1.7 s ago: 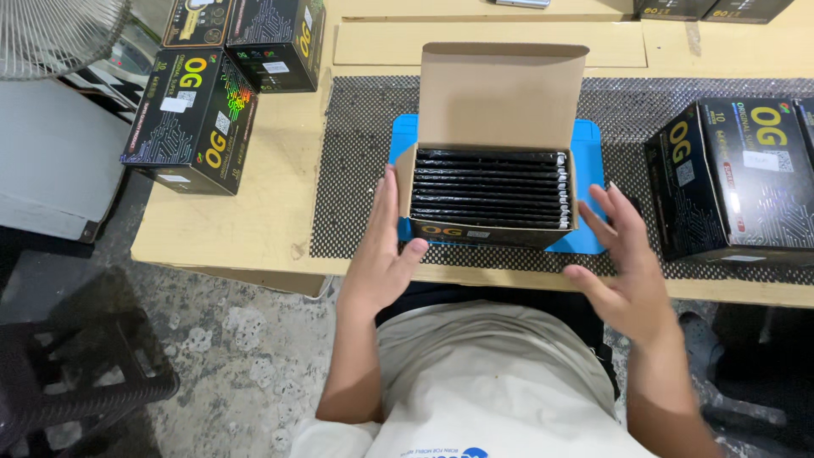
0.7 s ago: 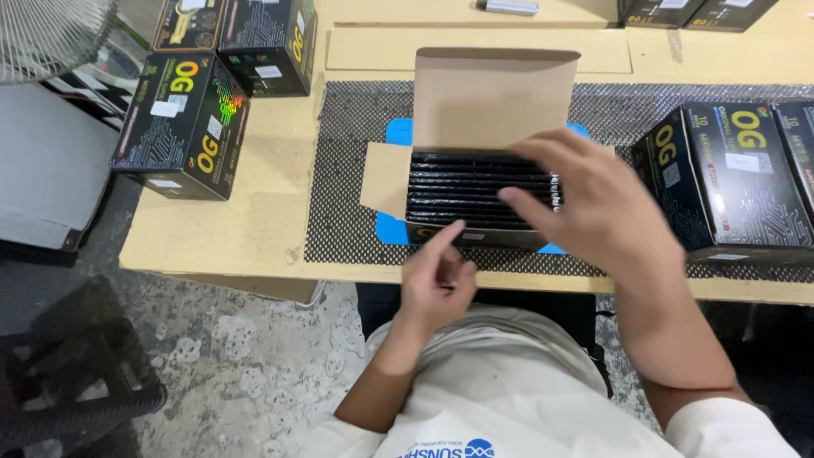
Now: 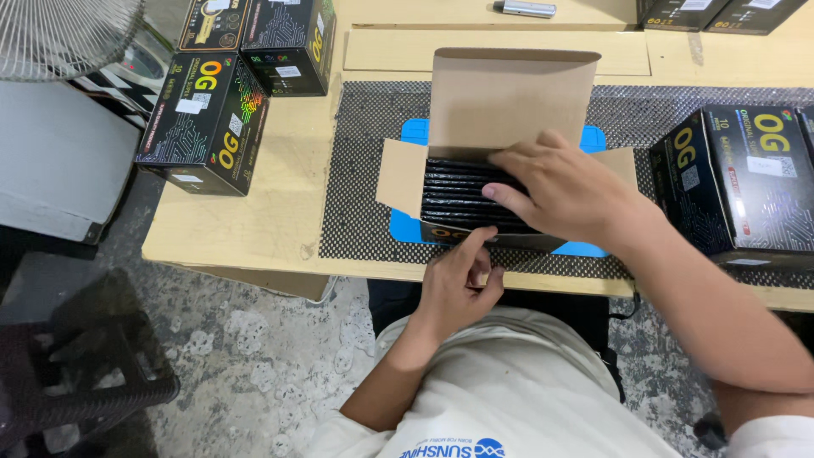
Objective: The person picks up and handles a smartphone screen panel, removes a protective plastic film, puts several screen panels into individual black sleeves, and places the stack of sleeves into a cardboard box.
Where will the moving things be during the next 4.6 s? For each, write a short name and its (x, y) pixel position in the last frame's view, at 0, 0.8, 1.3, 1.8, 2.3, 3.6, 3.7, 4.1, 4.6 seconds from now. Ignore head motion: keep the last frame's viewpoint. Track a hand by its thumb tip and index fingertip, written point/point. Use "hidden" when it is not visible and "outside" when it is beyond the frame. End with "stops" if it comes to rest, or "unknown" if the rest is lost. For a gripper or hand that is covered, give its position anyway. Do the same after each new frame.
open black OG cardboard box: (500, 176) (502, 178) (500, 173) (504, 170) (513, 175) (457, 175) (446, 171) (351, 137) (305, 140)
stack of black sleeves: (496, 196) (498, 194) (495, 193) (496, 184) hidden (528, 215) (520, 209) (433, 159) (379, 155)
single black OG sleeve: hidden hidden hidden hidden hidden hidden hidden (435, 156) (380, 150)
left hand: (497, 268)/(496, 225) (499, 285)/(502, 235) (491, 283)/(498, 234) (482, 259)/(464, 206) (478, 209)/(441, 135) (361, 189)/(367, 180) (360, 185)/(363, 157) (273, 156)/(307, 153) (260, 183)/(274, 164)
right hand: (484, 188)/(488, 168) (475, 185)/(484, 152) (489, 240)/(485, 165) (477, 229)/(488, 164) (491, 194)/(493, 160) (531, 181)/(513, 197) (517, 172)/(500, 188) (425, 133)/(423, 155) (368, 132)/(382, 143)

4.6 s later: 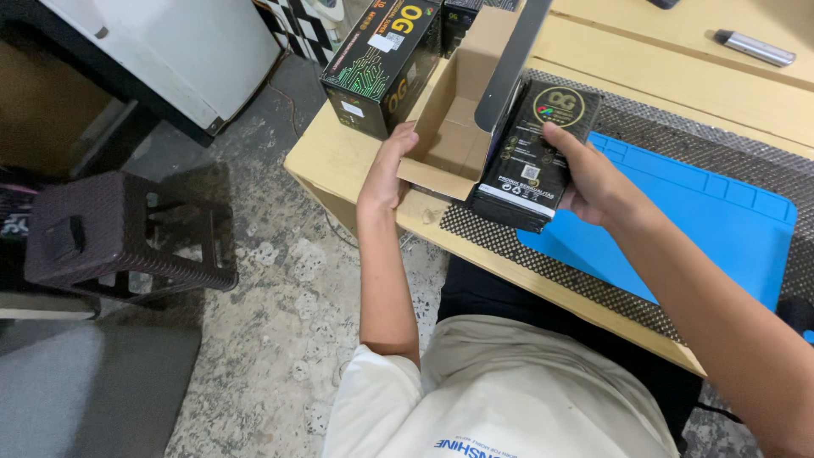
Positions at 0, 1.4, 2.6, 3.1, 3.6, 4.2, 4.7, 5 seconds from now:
single black OG sleeve: (541, 149) (532, 155) (534, 154) (670, 206) (718, 254) (697, 270) (682, 266) (684, 268)
left hand: (410, 138)/(425, 125) (391, 124)/(420, 103) (360, 182)/(369, 183) (600, 312)/(593, 319) (624, 258)/(660, 222) (670, 308)/(669, 205) (654, 293)/(663, 205) (648, 292)/(666, 210)
right hand: (543, 126)/(541, 141) (530, 196)/(583, 165) (546, 184)/(571, 193) (687, 257)/(687, 257) (677, 303)/(681, 305) (771, 313)/(804, 314) (777, 308)/(776, 301) (774, 311)/(779, 305)

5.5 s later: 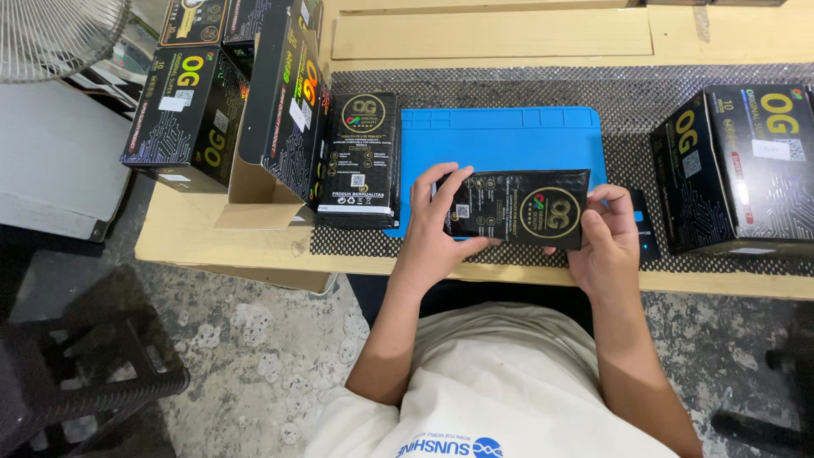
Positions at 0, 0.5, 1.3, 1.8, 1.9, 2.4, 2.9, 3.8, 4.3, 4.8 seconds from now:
single black OG sleeve: (515, 206) (518, 211) (511, 208) (525, 228) (522, 225) (510, 198) (485, 183) stops
smartphone screen panel: hidden hidden hidden hidden (596, 240) (716, 233) (583, 228) (542, 171) (525, 159) (540, 160)
clear printed protective film: hidden hidden hidden hidden hidden (716, 233) (583, 228) (542, 171) (507, 236) (551, 279)
left hand: (492, 239)/(471, 168) (501, 243)/(474, 170) (491, 235)/(467, 168) (500, 252)/(495, 191) (497, 249)/(488, 186) (496, 233)/(471, 172) (501, 265)/(510, 266) (524, 251)/(520, 223) (519, 245)/(502, 205) (503, 238)/(499, 200)
right hand: (588, 213)/(595, 201) (575, 223)/(597, 208) (584, 212)/(581, 204) (585, 237)/(562, 226) (610, 245)/(640, 272) outside/(797, 216) (654, 183)/(646, 220) (598, 96)/(602, 106) (516, 292)/(520, 298) (614, 322)/(628, 319)

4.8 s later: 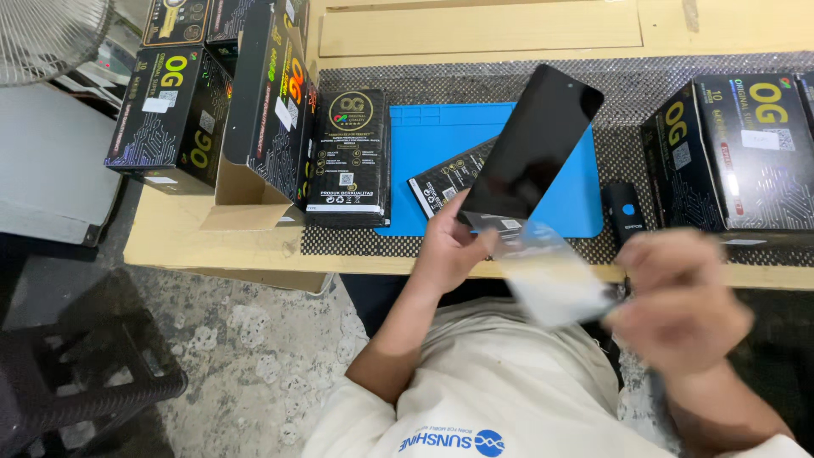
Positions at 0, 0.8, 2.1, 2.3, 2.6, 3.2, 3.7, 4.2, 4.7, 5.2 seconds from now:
smartphone screen panel: (532, 150) (532, 172) (525, 179) (528, 184) (529, 185) (531, 184) (524, 179) (524, 179) stops
clear printed protective film: (544, 270) (539, 203) (531, 241) (532, 250) (532, 253) (527, 256) (518, 242) (518, 243) (521, 233) (524, 215)
left hand: (497, 230)/(492, 192) (484, 226)/(475, 167) (451, 215)/(434, 178) (452, 219)/(434, 182) (452, 222)/(434, 184) (452, 214)/(437, 177) (444, 207)/(432, 173) stops
right hand: (608, 312)/(622, 309) (640, 200)/(647, 200) (619, 246)/(618, 243) (619, 252)/(618, 250) (618, 254)/(619, 252) (616, 254)/(615, 250) (608, 250)/(610, 247) (609, 248)/(612, 246) (610, 242)/(614, 241) (607, 228)/(612, 231)

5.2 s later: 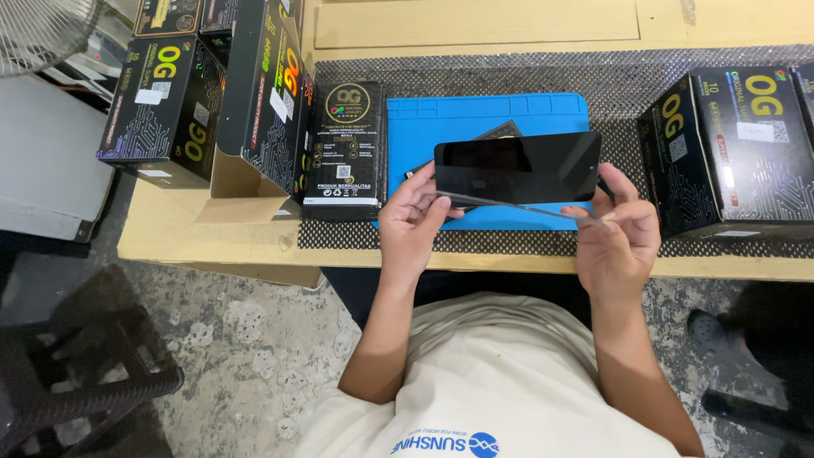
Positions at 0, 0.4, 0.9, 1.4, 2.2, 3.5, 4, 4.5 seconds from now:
smartphone screen panel: (516, 169) (516, 170) (521, 174) (521, 179) (518, 190) (527, 209) (553, 186) (553, 182)
clear printed protective film: (521, 209) (521, 208) (522, 176) (521, 179) (518, 190) (527, 207) (555, 182) (556, 154)
left hand: (444, 202)/(433, 167) (446, 202)/(431, 167) (446, 202)/(435, 166) (445, 203)/(436, 167) (437, 202)/(434, 170) (450, 190)/(462, 180) (462, 163)/(476, 148) (461, 153)/(476, 135)
right hand: (604, 221)/(609, 225) (601, 216)/(610, 219) (612, 216)/(622, 208) (604, 211)/(613, 205) (599, 216)/(603, 215) (617, 199)/(622, 206) (675, 161)/(679, 165) (677, 139)/(686, 136)

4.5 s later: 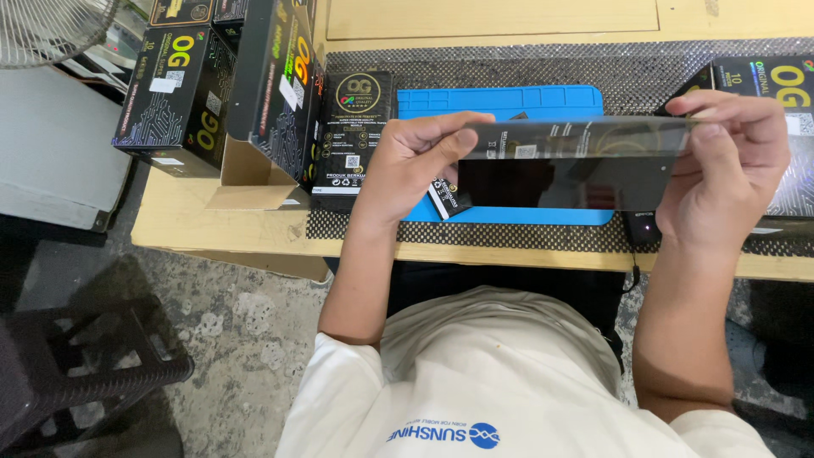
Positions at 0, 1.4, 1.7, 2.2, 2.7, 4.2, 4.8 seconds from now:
smartphone screen panel: (568, 168) (563, 183) (566, 210) (568, 198) (542, 116) (535, 127) (553, 139)
clear printed protective film: (572, 139) (577, 146) (588, 154) (571, 198) (542, 116) (535, 127) (553, 139)
left hand: (473, 136)/(489, 119) (476, 160)/(488, 141) (493, 182)/(507, 167) (483, 169)/(495, 156) (480, 173)/(472, 137) (519, 204)/(492, 174) (518, 211)/(502, 172)
right hand: (701, 124)/(710, 121) (691, 114)/(705, 112) (708, 82)/(710, 96) (715, 205)/(712, 221) (583, 248)/(575, 242) (518, 192)/(519, 170) (548, 172)/(546, 164)

